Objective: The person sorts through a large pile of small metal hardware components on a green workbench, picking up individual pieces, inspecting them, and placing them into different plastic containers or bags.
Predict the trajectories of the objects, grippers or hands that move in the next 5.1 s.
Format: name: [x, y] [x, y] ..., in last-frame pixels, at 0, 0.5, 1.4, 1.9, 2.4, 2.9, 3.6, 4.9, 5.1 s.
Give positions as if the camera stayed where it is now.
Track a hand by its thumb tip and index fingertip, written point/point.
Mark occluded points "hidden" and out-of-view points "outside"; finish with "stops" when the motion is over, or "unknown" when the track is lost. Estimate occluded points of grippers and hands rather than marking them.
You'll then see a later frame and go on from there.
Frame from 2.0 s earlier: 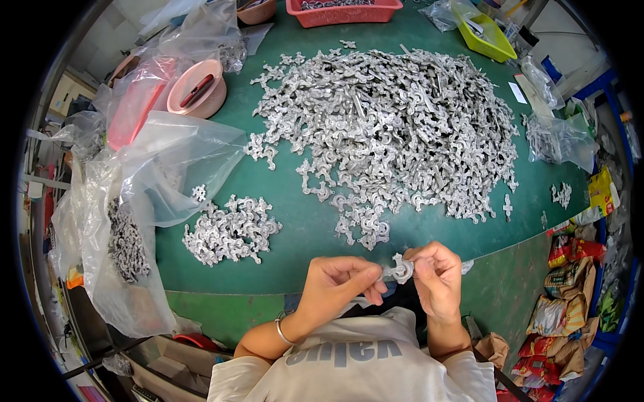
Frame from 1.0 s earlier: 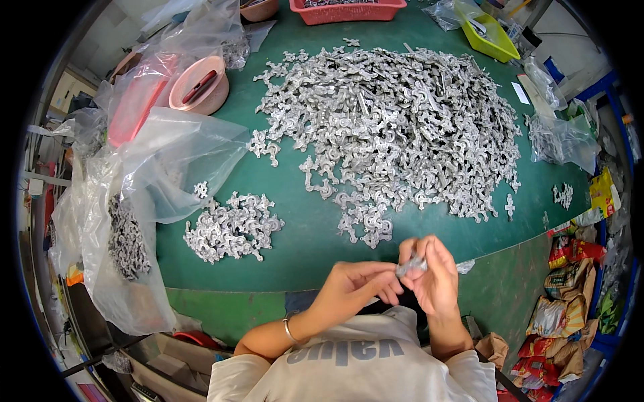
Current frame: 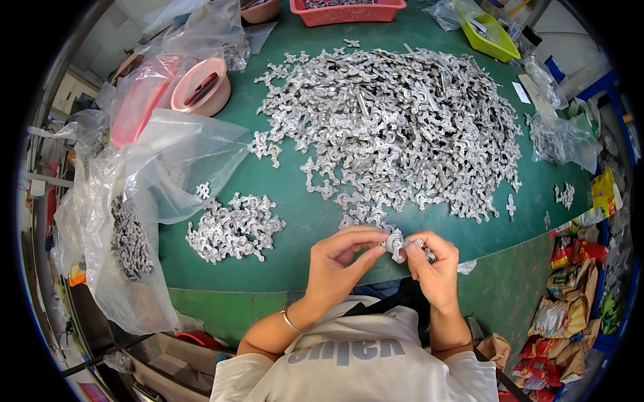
silver metal bracket: [394, 243] [400, 263] [386, 254] [398, 267] [403, 272] [407, 277] [408, 276] [419, 288] [419, 289]
bunch of small metal parts: [426, 251] [432, 272] [420, 258] [436, 274] [439, 275] [441, 279] [441, 273] [445, 275] [446, 275]
left hand: [380, 252]/[384, 236] [379, 268]/[385, 256] [360, 267]/[363, 246] [377, 275]/[381, 260] [382, 287]/[385, 271] [388, 298]/[389, 281] [386, 286]/[390, 285] [407, 325]/[405, 302] [404, 324]/[403, 301]
right hand: [405, 246]/[402, 246] [400, 275]/[412, 258] [394, 253]/[398, 246] [407, 275]/[408, 256] [412, 276]/[409, 258] [418, 278]/[411, 263] [424, 264]/[414, 268] [431, 271]/[416, 273] [431, 271]/[416, 272]

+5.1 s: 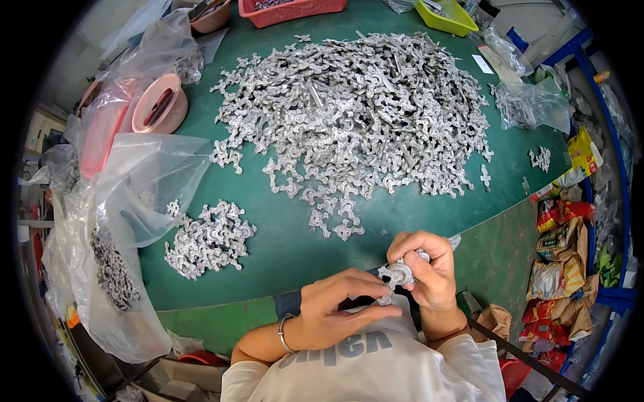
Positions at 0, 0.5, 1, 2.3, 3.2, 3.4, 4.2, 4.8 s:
silver metal bracket: [397, 274] [399, 274] [393, 259] [393, 256] [396, 258] [394, 254] hidden hidden
silver metal bracket: hidden hidden [317, 222] [317, 222] [317, 222] [317, 222] [322, 221] [363, 253]
bunch of small metal parts: [423, 256] [424, 256] [427, 250] hidden hidden hidden [395, 237] [404, 259]
left hand: [389, 312]/[383, 289] [394, 314]/[385, 287] [363, 267]/[371, 269] [362, 260]/[376, 263] [370, 267]/[382, 265] [377, 264]/[384, 255] [331, 232]/[321, 210] [350, 259]/[357, 235]
right hand: [406, 254]/[391, 258] [408, 253]/[393, 256] [411, 245]/[410, 254] [415, 238]/[394, 242] [415, 239]/[391, 242] [416, 232]/[393, 240] [373, 232]/[366, 226] [383, 253]/[376, 249]

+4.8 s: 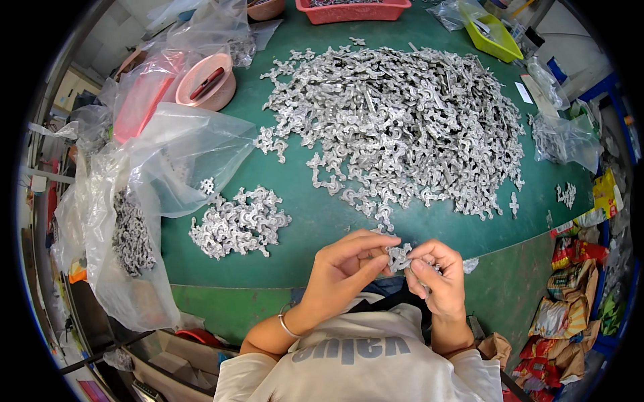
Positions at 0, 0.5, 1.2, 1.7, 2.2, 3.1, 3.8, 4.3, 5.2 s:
silver metal bracket: hidden [381, 233] [381, 233] [381, 233] [397, 238] [411, 276] [420, 285] [419, 289] [422, 290]
bunch of small metal parts: [433, 269] [441, 275] [428, 283] [430, 266] [431, 252] [451, 289] [455, 301] [457, 305] [456, 308]
left hand: [385, 262]/[395, 240] [386, 266]/[393, 248] [387, 254]/[389, 268] [256, 214]/[256, 216] [378, 257]/[386, 227] [400, 280]/[411, 258] [410, 286]/[428, 267] [413, 289]/[430, 270] [413, 290]/[435, 274]
right hand: [414, 262]/[408, 256] [418, 268]/[414, 257] [426, 262]/[420, 278] [396, 245]/[402, 233] [415, 237]/[414, 243] [432, 285]/[430, 281] [433, 321]/[436, 293] [430, 325]/[438, 296] [425, 330]/[437, 302]

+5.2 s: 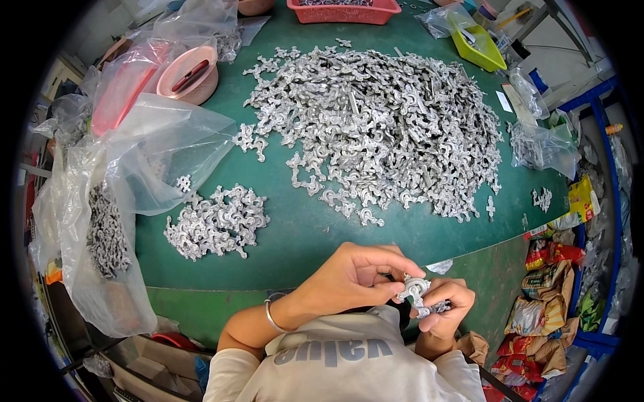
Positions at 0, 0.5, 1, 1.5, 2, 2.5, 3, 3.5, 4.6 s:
silver metal bracket: [415, 289] [414, 290] [413, 292] [415, 295] [416, 297] [414, 291] [406, 280] [406, 277] hidden
silver metal bracket: [369, 218] [369, 218] [369, 218] [369, 218] [369, 218] [369, 218] [369, 218] [369, 218] [393, 257]
bunch of small metal parts: [440, 307] [438, 307] [434, 311] [435, 315] [434, 316] [437, 313] [441, 314] [432, 299] [421, 260]
left hand: [398, 290]/[420, 274] [401, 289]/[417, 270] [405, 279]/[417, 271] [413, 276]/[421, 276] [410, 277]/[419, 278] [405, 276]/[415, 274] [389, 271]/[404, 256] [386, 276]/[399, 262] [383, 249]/[387, 243]
right hand: [411, 330]/[421, 302] [407, 330]/[418, 303] [397, 327]/[414, 307] [400, 335]/[415, 310] [401, 340]/[415, 313] [409, 323]/[420, 308] [410, 295]/[428, 291] [408, 284]/[420, 274] [398, 252]/[398, 238]

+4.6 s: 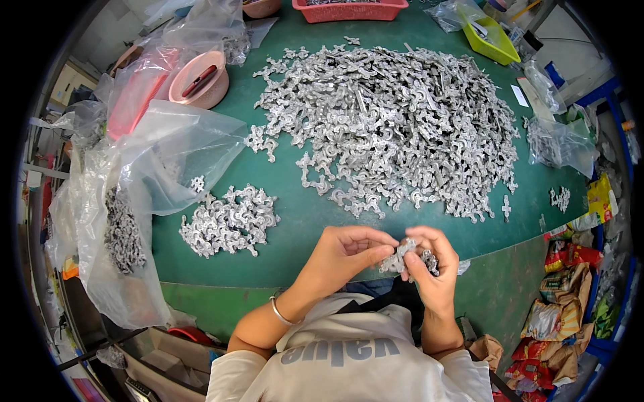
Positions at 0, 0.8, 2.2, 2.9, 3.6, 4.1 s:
silver metal bracket: [397, 258] [402, 272] [403, 284] [407, 295] [404, 302] [403, 305]
bunch of small metal parts: [429, 262] [442, 278] [439, 298] [441, 313] [439, 322] [432, 328]
left hand: [388, 250]/[394, 244] [385, 280]/[397, 257] [391, 263]/[393, 282] [409, 267]/[405, 287] [408, 272]/[402, 293] [413, 274]/[406, 292]
right hand: [405, 253]/[406, 238] [414, 272]/[420, 262] [417, 319]/[424, 288] [408, 333]/[430, 301] [405, 340]/[427, 310] [387, 343]/[413, 322]

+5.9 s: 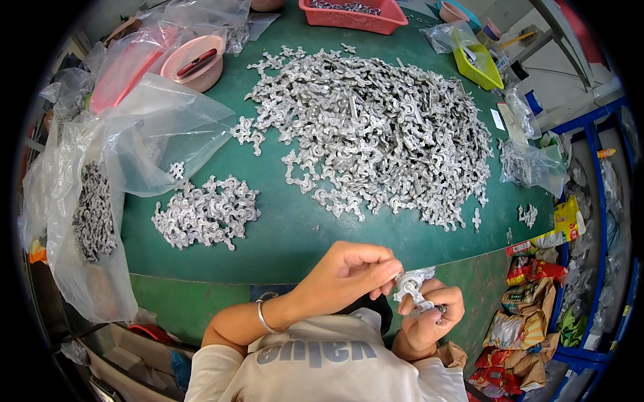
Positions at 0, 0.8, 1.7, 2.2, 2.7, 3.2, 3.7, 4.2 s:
silver metal bracket: [411, 285] [410, 286] [406, 287] [402, 292] [403, 290] [400, 286] [402, 281] [397, 277]
bunch of small metal parts: [440, 313] [440, 312] [429, 313] [416, 318] [418, 316] [418, 313] [408, 310] [408, 304]
left hand: [396, 265]/[396, 283] [394, 268]/[393, 286] [399, 274]/[396, 283] [400, 271]/[394, 285] [400, 266]/[393, 285] [397, 262]/[390, 281] [393, 262]/[386, 283] [385, 256]/[363, 285]
right hand: [429, 315]/[423, 301] [428, 312]/[421, 300] [414, 313]/[410, 309] [387, 328]/[398, 316] [388, 322]/[398, 314] [384, 314]/[397, 310] [426, 293]/[405, 298] [432, 270]/[401, 295]

